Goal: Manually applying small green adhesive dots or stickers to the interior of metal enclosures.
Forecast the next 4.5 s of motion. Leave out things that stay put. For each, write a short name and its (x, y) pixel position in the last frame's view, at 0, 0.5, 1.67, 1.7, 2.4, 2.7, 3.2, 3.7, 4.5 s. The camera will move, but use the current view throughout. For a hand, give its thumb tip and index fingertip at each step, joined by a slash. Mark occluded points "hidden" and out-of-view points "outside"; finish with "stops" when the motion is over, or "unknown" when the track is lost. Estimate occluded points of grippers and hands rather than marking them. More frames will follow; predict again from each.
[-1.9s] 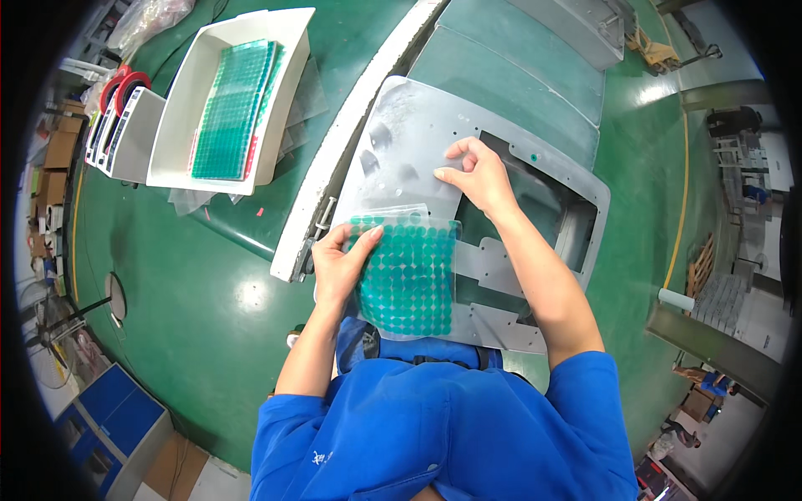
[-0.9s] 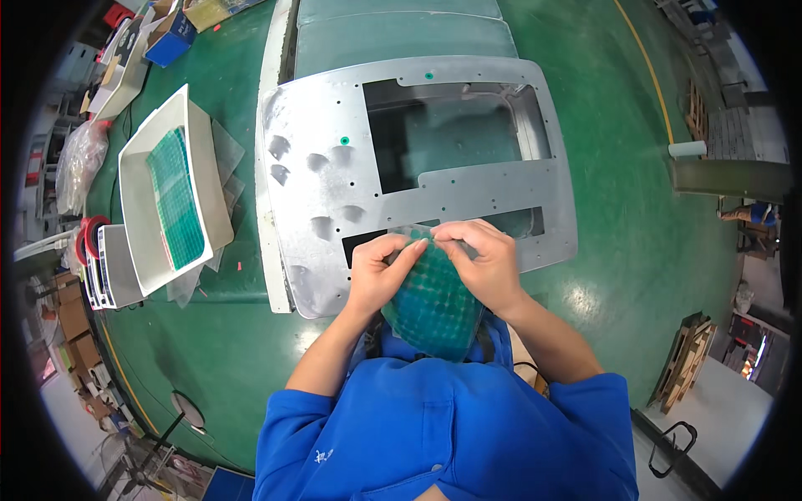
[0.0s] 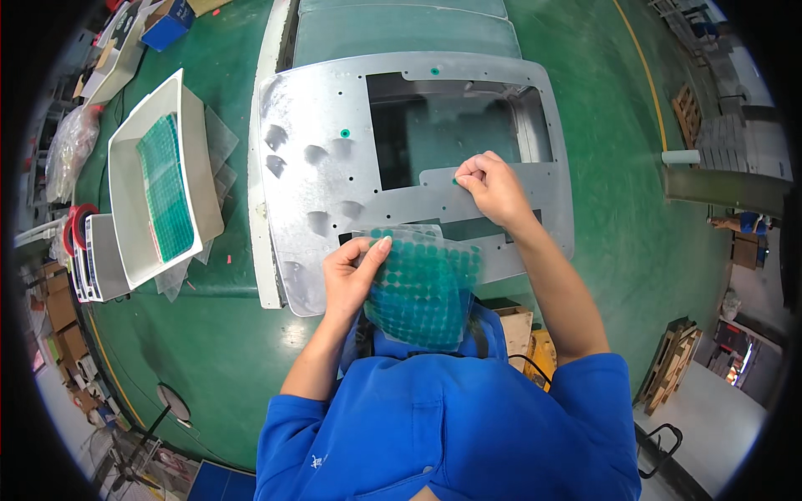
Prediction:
clear sheets of green dot stickers: (422, 287) (423, 287) (418, 285) (417, 286) (410, 302) (410, 295) (413, 295) (415, 295) (446, 319)
left hand: (387, 243)/(388, 249) (386, 243)/(387, 250) (379, 244)/(380, 251) (379, 244)/(378, 251) (393, 261)/(395, 256) (378, 250)/(382, 251) (376, 252)/(380, 253) (380, 254)/(382, 254) (446, 282)/(445, 278)
right hand: (464, 180)/(464, 179) (463, 179)/(461, 179) (462, 172)/(465, 158) (461, 170)/(464, 155) (414, 258)/(417, 252) (461, 210)/(462, 209) (452, 206)/(452, 206) (460, 192)/(464, 178) (466, 276)/(467, 269)

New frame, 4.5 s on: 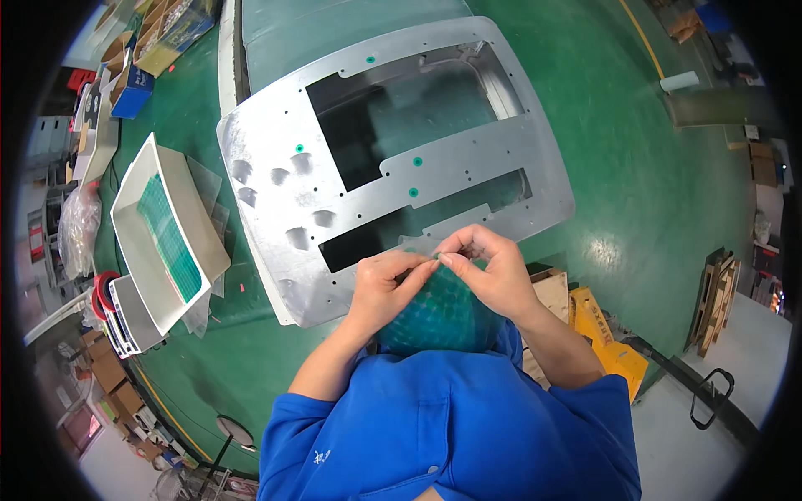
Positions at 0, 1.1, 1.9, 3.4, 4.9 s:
clear sheets of green dot stickers: (437, 307) (416, 295) (411, 277) (451, 174) (425, 188)
left hand: (430, 268)/(429, 264) (375, 252)/(377, 249) (366, 244)/(363, 246) (416, 117)/(412, 119) (375, 150)/(370, 151)
right hand: (448, 258)/(448, 251) (496, 218)/(495, 216) (466, 220)/(472, 201) (517, 99)/(519, 96) (508, 85)/(515, 76)

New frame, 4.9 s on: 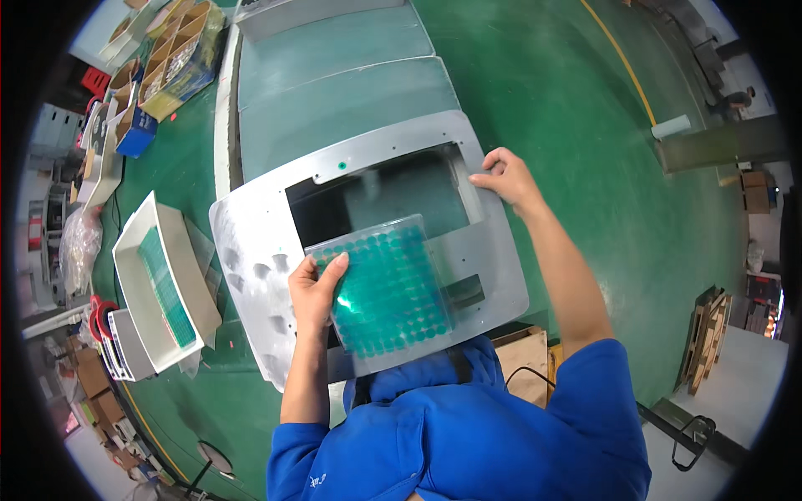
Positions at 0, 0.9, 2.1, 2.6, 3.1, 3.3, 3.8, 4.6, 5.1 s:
clear sheets of green dot stickers: (383, 293) (311, 359) (150, 67) hidden hidden hidden (291, 320) (255, 376) (379, 341)
gray metal enclosure with cutouts: (371, 240) (354, 249) (335, 77) stops
gray metal enclosure with cutouts: hidden hidden hidden (446, 471) (437, 449) (440, 449) (477, 467) (396, 261) (383, 250)
left hand: (341, 259)/(338, 257) (277, 372)/(270, 367) (121, 103)/(116, 85) (431, 232)/(447, 213) (458, 327)/(466, 308) (394, 327)/(396, 307) (247, 324)/(244, 313) (208, 376)/(202, 367) (354, 321)/(348, 318)
right hand: (476, 180)/(485, 168) (336, 298)/(375, 291) (532, 209)/(523, 203) (439, 500)/(437, 498) (424, 431)/(421, 435) (421, 430)/(421, 434) (475, 470)/(483, 463) (389, 369)/(391, 349) (390, 311)/(390, 294)

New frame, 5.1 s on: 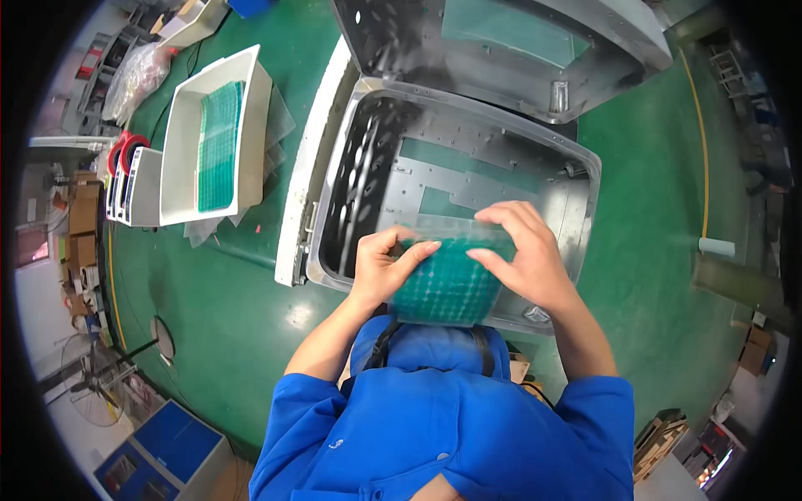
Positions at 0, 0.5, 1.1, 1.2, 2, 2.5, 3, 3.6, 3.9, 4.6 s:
clear sheets of green dot stickers: (449, 273) (445, 266) (434, 253) stops
left hand: (429, 245)/(422, 240) (432, 228)/(424, 228) (419, 213)/(409, 220) (414, 212)/(405, 219) (411, 209)/(404, 213) (410, 210)/(403, 212) (412, 210)/(406, 211) (413, 209)/(406, 210) (414, 208)/(407, 211) (406, 212)/(399, 214)
right hand: (482, 246)/(490, 229) (477, 226)/(472, 219) (504, 171)/(505, 170) (514, 165)/(516, 164) (511, 168)/(512, 166) (510, 168)/(512, 166) (511, 168)/(512, 166) (510, 168)/(513, 167) (511, 168)/(513, 166) (506, 192)/(511, 166)

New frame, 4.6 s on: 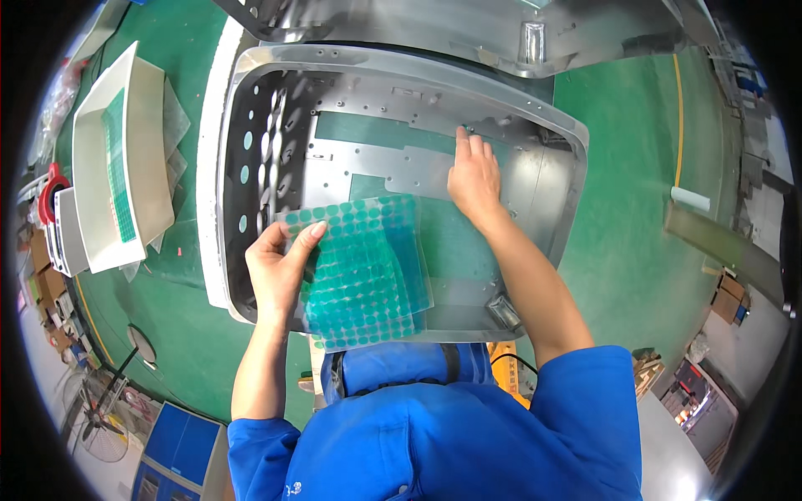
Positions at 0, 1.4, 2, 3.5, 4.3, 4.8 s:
clear sheets of green dot stickers: (361, 272) (348, 304) (338, 298) (340, 336) (344, 338) (347, 328)
left hand: (320, 227)/(313, 227) (318, 256)/(312, 259) (303, 252)/(300, 253) (300, 291)/(294, 287) (310, 289)/(302, 292) (308, 282)/(302, 282)
right hand: (460, 162)/(466, 128) (388, 244)/(390, 238) (419, 158)/(418, 156) (391, 273)/(387, 262) (393, 276)/(393, 270) (430, 183)/(431, 180)

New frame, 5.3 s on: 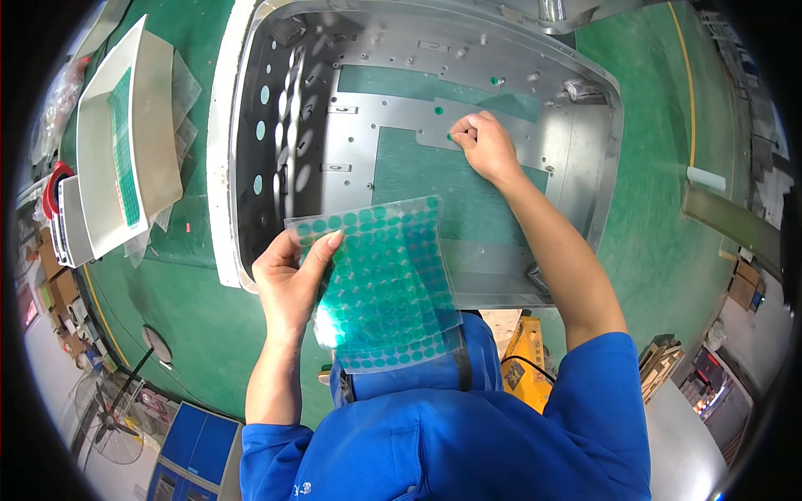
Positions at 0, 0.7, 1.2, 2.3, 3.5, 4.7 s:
clear sheets of green dot stickers: (382, 284) (381, 282) (352, 324) (320, 349) (330, 344) (330, 350)
left hand: (335, 237)/(328, 232) (334, 235)/(326, 230) (297, 288)/(283, 284) (278, 312)/(273, 310) (290, 314)/(283, 313) (293, 318)/(286, 314)
right hand: (456, 136)/(458, 134) (455, 136)/(459, 133) (412, 219)/(400, 199) (366, 266)/(354, 258) (366, 174)/(364, 173) (355, 168)/(357, 157)

